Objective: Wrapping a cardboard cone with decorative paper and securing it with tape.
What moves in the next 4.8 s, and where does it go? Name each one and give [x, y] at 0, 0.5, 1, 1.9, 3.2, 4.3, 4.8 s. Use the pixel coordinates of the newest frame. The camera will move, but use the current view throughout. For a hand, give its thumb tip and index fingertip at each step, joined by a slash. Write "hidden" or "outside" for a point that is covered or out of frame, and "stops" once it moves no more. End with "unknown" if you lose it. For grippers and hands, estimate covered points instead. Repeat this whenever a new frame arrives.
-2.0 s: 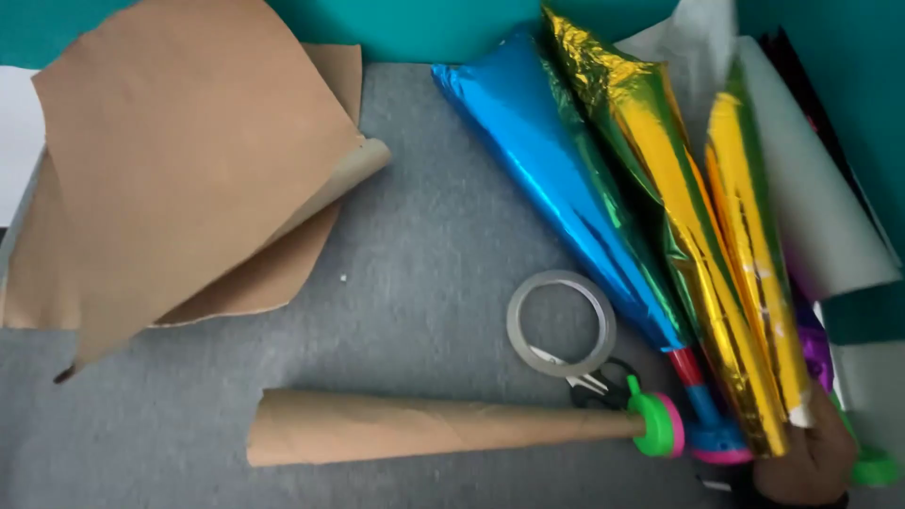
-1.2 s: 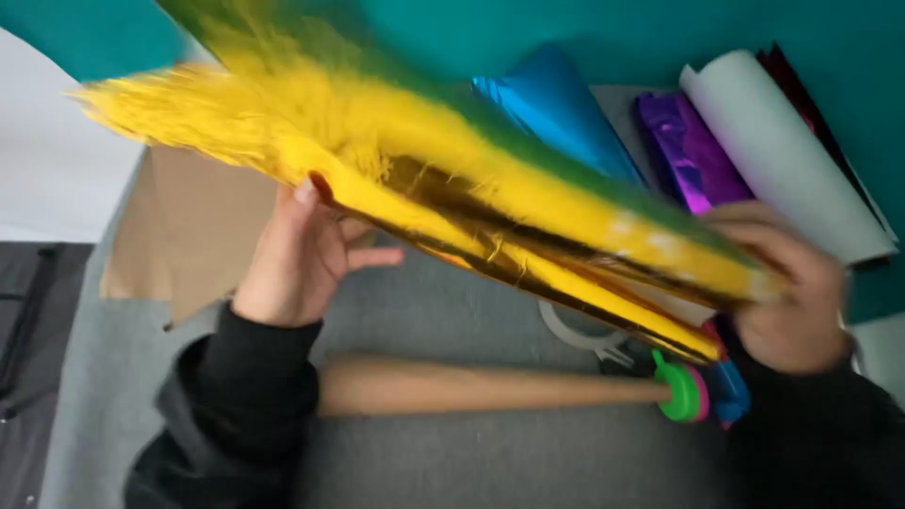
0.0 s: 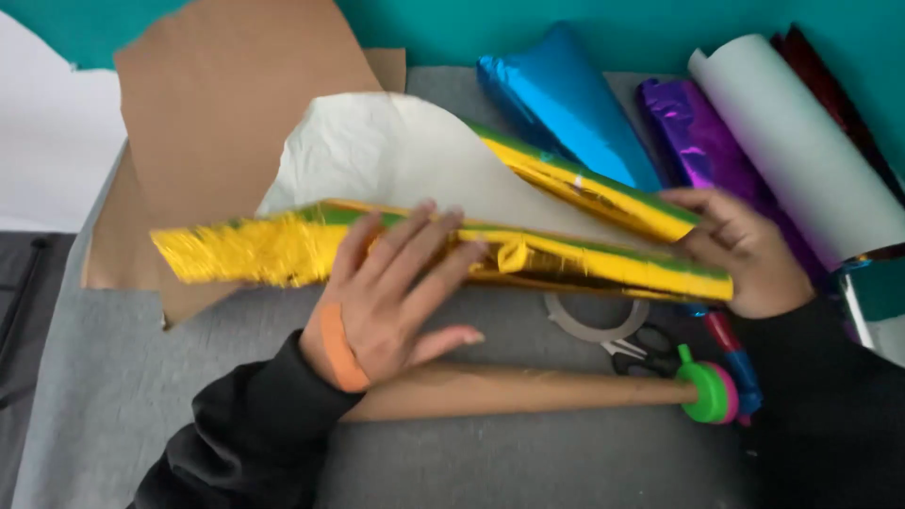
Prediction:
gold foil sheet with white backing: [452, 212] [415, 222] [339, 205] [408, 304] [445, 352] [419, 367] [421, 381]
cardboard cone with green and pink mouthpiece: [523, 392] [523, 392] [523, 392] [416, 468] [505, 446] [513, 448] [504, 452]
left hand: [481, 341]/[478, 249] [465, 314]/[453, 297] [421, 267]/[432, 279] [509, 435]/[521, 396] [517, 505]/[544, 467] [435, 507]/[435, 477] [333, 474]/[334, 465]
right hand: [676, 236]/[661, 204] [671, 236]/[664, 234] [681, 370]/[672, 335] [645, 469]/[608, 431] [643, 450]/[616, 418] [617, 481]/[629, 491] [629, 485]/[650, 495]

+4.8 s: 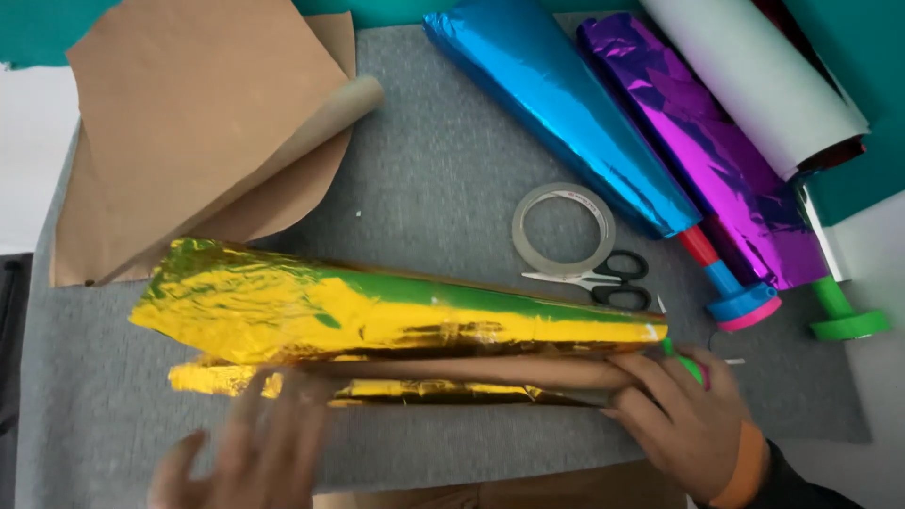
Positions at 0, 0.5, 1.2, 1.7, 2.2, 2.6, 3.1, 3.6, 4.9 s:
gold foil sheet with white backing: [396, 328] [380, 344] [384, 344] [392, 343] [390, 333] [383, 329] [385, 341] [397, 312] [404, 317]
cardboard cone with green and pink mouthpiece: [474, 372] [464, 382] [391, 373] [435, 359] [441, 347] [431, 352] [419, 382] [439, 357] [447, 351]
left hand: [315, 418]/[316, 411] [449, 426]/[432, 366] [495, 416]/[504, 372] [537, 406]/[541, 363] [551, 386]/[559, 371] [582, 392]/[573, 395] [586, 402]/[578, 405] [579, 406]/[573, 376] [584, 411]/[586, 376]
right hand: [608, 403]/[628, 409] [614, 419]/[611, 406] [613, 384]/[600, 359] [627, 437]/[614, 364] [594, 407]/[602, 376] [594, 414]/[604, 387] [596, 404]/[606, 394] [592, 407]/[600, 395] [601, 399]/[606, 383]

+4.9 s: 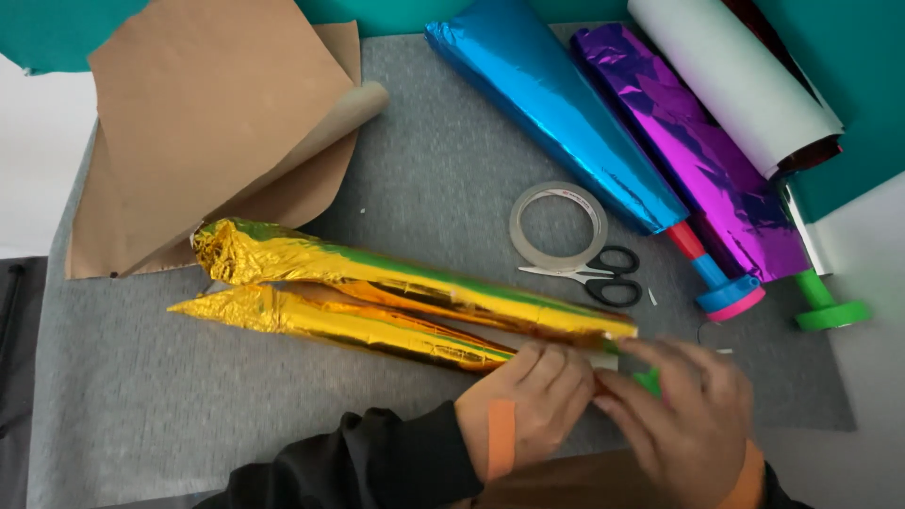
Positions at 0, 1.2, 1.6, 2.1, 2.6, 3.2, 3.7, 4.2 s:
gold foil sheet with white backing: [410, 311] [398, 308] [402, 302] [406, 302] [383, 285] [287, 22] [872, 55] [629, 132]
cardboard cone with green and pink mouthpiece: [452, 339] [447, 346] [449, 328] [447, 318] [408, 314] [668, 236] [530, 329] [521, 290]
left hand: [583, 397]/[585, 366] [576, 377]/[579, 358] [583, 379]/[579, 356] [586, 362]/[576, 360] [494, 349]/[499, 310] [416, 29]/[436, 44] [849, 232]/[890, 163] [662, 218]/[682, 165]
right hand: [600, 388]/[604, 372] [595, 380]/[607, 371] [601, 370]/[614, 370] [602, 375]/[602, 347] [623, 409]/[618, 353] [756, 410]/[760, 383] [658, 420]/[666, 385] [626, 378]/[640, 352]

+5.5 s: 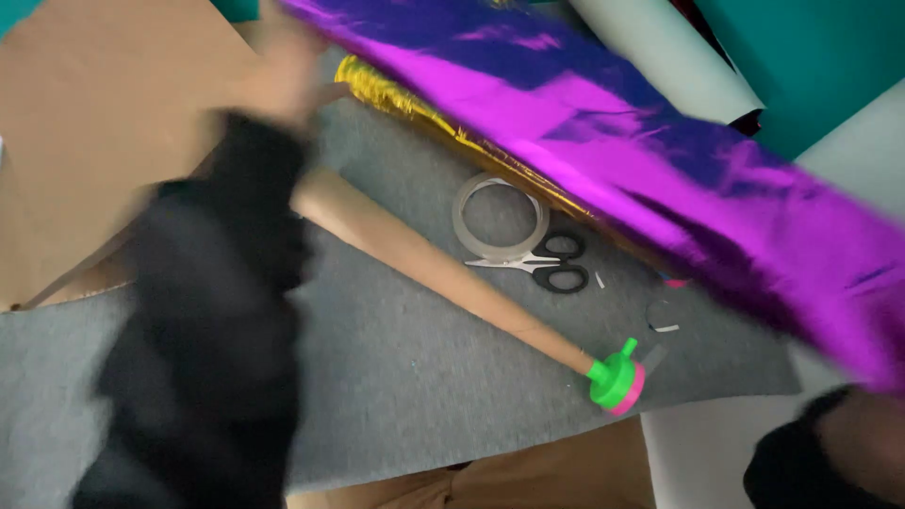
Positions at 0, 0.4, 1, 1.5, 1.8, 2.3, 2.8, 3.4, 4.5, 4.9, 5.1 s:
cardboard cone with green and pink mouthpiece: [460, 283] [460, 283] [452, 270] [538, 216] [388, 352] [396, 358] [392, 328] [391, 306] [401, 387] stops
purple foil sheet with white backing: [622, 156] [440, 348] [394, 337] [403, 329] [401, 319] [397, 336] [411, 337] [412, 316] stops
left hand: [252, 47]/[273, 53] outside/[32, 114] [448, 392]/[430, 394] [443, 426]/[437, 407] [446, 436]/[453, 396] [446, 410]/[450, 399] [399, 403]/[381, 371] [179, 320]/[200, 306] [348, 355]/[341, 359] [356, 365]/[378, 304] [356, 363]/[382, 312]

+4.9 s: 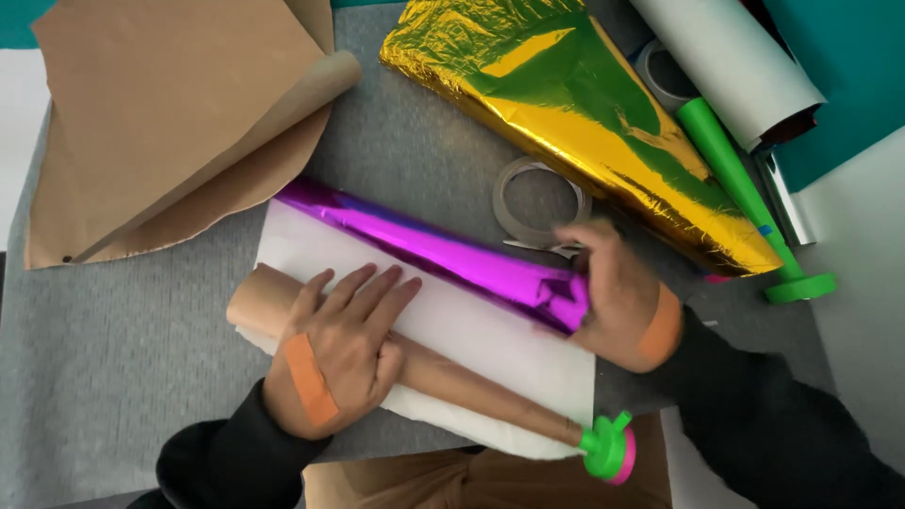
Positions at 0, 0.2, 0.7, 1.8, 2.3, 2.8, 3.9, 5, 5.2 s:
cardboard cone with green and pink mouthpiece: [428, 372] [428, 369] [431, 357] [489, 303] [558, 191] [461, 211] [552, 149] [608, 127] [617, 107]
purple foil sheet with white backing: [445, 304] [447, 298] [482, 270] [483, 142] [374, 162] [496, 316] [477, 322] [467, 280] [469, 279]
left hand: [390, 341]/[415, 282] [390, 340]/[416, 290] [393, 290]/[372, 261] [353, 40]/[337, 37] [390, 239]/[380, 214] [535, 475]/[502, 424] [421, 481]/[402, 489] [451, 495]/[455, 436] [464, 460]/[478, 453]
right hand: [552, 333]/[569, 239] [538, 301]/[552, 217] [620, 157]/[608, 189] [672, 421]/[656, 377] [673, 421]/[630, 365] [594, 337]/[561, 303] [643, 276]/[622, 264] [660, 246]/[637, 228] [662, 225]/[651, 212]

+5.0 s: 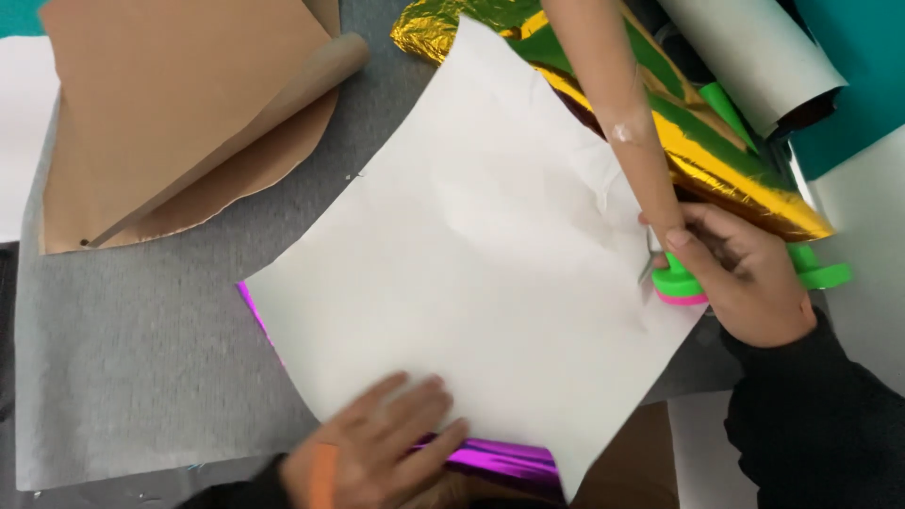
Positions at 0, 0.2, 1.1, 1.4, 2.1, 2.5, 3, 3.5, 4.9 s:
cardboard cone with green and pink mouthpiece: [619, 113] [629, 92] [744, 95] [712, 116] [594, 144] [565, 128] [666, 151] [745, 160] [490, 249]
purple foil sheet with white backing: [474, 269] [476, 267] [477, 225] [512, 274] [542, 288] [519, 268] [545, 212] [535, 255] [506, 203]
left hand: [458, 482]/[461, 424] [471, 448]/[484, 441] [346, 387]/[362, 391] [312, 380]/[354, 388] [401, 408]/[416, 403] [326, 358]/[374, 347] [283, 250]/[317, 208] [267, 197]/[343, 176] [467, 373]/[479, 337]
right hand: [671, 234]/[647, 216] [673, 212]/[662, 200] [758, 246]/[729, 214] [743, 254]/[713, 222] [686, 278]/[666, 247] [665, 237]/[661, 217] [733, 315]/[703, 285] [789, 322]/[755, 296] [621, 339]/[593, 330]

